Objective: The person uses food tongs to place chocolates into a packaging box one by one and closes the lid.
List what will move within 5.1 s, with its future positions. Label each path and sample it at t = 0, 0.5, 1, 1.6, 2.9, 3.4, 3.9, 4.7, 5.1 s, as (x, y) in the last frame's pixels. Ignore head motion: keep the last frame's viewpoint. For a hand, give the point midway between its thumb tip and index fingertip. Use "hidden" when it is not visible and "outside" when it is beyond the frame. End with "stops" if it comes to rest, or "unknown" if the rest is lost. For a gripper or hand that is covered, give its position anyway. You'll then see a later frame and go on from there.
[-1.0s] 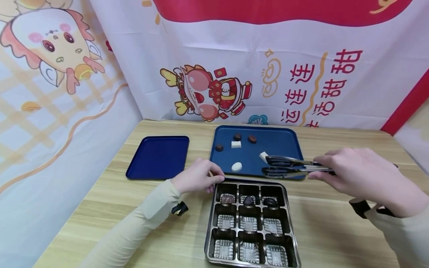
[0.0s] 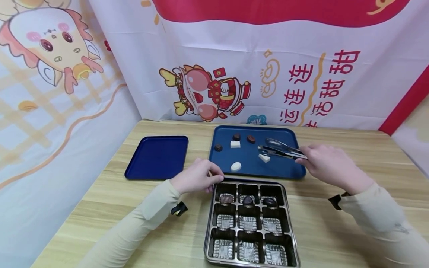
metal food tongs: (294, 153) (289, 158) (290, 159) (289, 159) (289, 156) (289, 154) (290, 152) (289, 152) (284, 159)
white rectangular chocolate: (264, 157) (264, 157) (265, 156) (265, 157) (263, 154) (262, 152) (261, 150) (254, 149) (246, 157)

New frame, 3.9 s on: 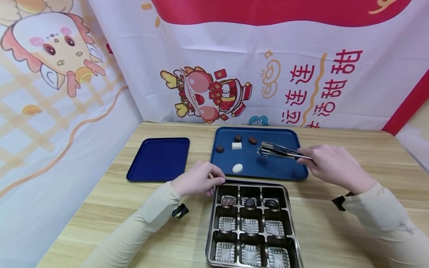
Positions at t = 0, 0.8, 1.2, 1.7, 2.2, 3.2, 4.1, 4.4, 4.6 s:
metal food tongs: (292, 153) (291, 154) (285, 161) (275, 181) (268, 192) (260, 207) (256, 210) stops
white rectangular chocolate: (263, 151) (255, 151) (247, 159) (235, 182) (229, 195) (227, 212) (224, 217) stops
right hand: (294, 157) (294, 158) (292, 165) (281, 182) (274, 192) (266, 207) (262, 211) stops

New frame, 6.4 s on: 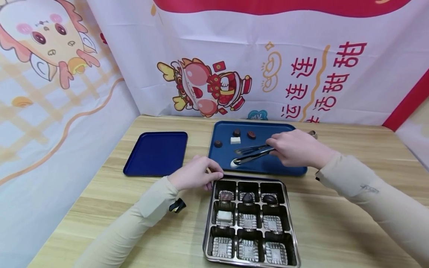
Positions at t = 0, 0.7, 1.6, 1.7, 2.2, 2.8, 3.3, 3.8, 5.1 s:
metal food tongs: (265, 150) (254, 151) (274, 151) (276, 151) (284, 150) (289, 146) (290, 147) (290, 157) (283, 202)
white oval chocolate: (235, 162) (231, 158) (247, 154) (248, 153) (253, 151) (254, 147) (251, 148) (246, 159) (245, 210)
right hand: (268, 151) (256, 153) (276, 155) (279, 155) (286, 154) (291, 147) (295, 151) (294, 161) (292, 205)

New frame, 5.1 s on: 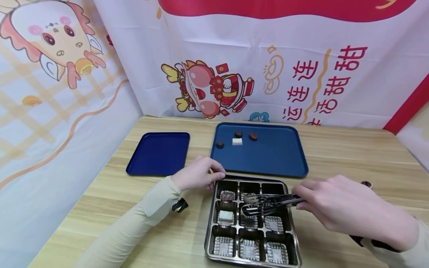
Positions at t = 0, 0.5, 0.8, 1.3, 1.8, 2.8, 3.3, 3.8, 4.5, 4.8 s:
metal food tongs: (285, 201) (282, 206) (282, 207) (281, 206) (282, 197) (293, 160) (298, 146) (282, 134) (265, 130) (260, 131)
white oval chocolate: (247, 209) (247, 215) (247, 217) stops
right hand: (293, 204) (290, 208) (291, 210) (288, 208) (288, 199) (294, 162) (297, 149) (282, 137) (267, 134) (259, 135)

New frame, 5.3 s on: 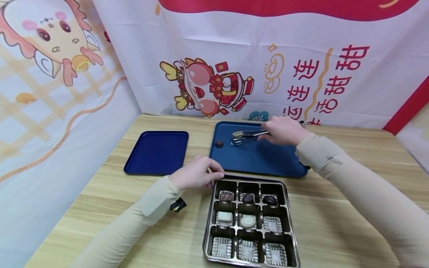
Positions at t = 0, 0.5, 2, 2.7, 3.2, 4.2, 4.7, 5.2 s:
metal food tongs: (258, 134) (257, 135) (276, 144) (284, 145) (293, 149) (307, 165) (312, 178) (314, 197)
white rectangular chocolate: (236, 141) (236, 142) (246, 147) (252, 147) (257, 150) (262, 170) (265, 183) (267, 204)
right hand: (258, 138) (256, 140) (274, 146) (282, 149) (290, 153) (306, 169) (309, 181) (316, 203)

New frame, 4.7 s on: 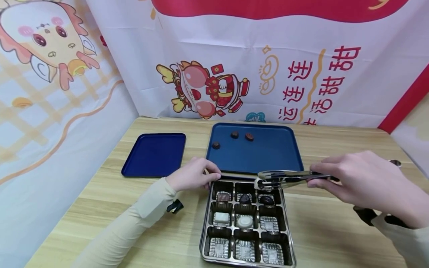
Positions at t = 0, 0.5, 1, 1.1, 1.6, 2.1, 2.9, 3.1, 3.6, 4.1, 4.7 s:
metal food tongs: (306, 176) (308, 195) (308, 203) (307, 204) (304, 206) (301, 207) (302, 172) (299, 160) (285, 133) (272, 135) (269, 137)
white rectangular chocolate: (260, 183) (263, 204) (267, 214) (267, 215) (268, 218) (269, 223) stops
right hand: (303, 180) (310, 201) (312, 210) (311, 211) (308, 212) (306, 212) (300, 177) (299, 164) (290, 144) (276, 143) (271, 146)

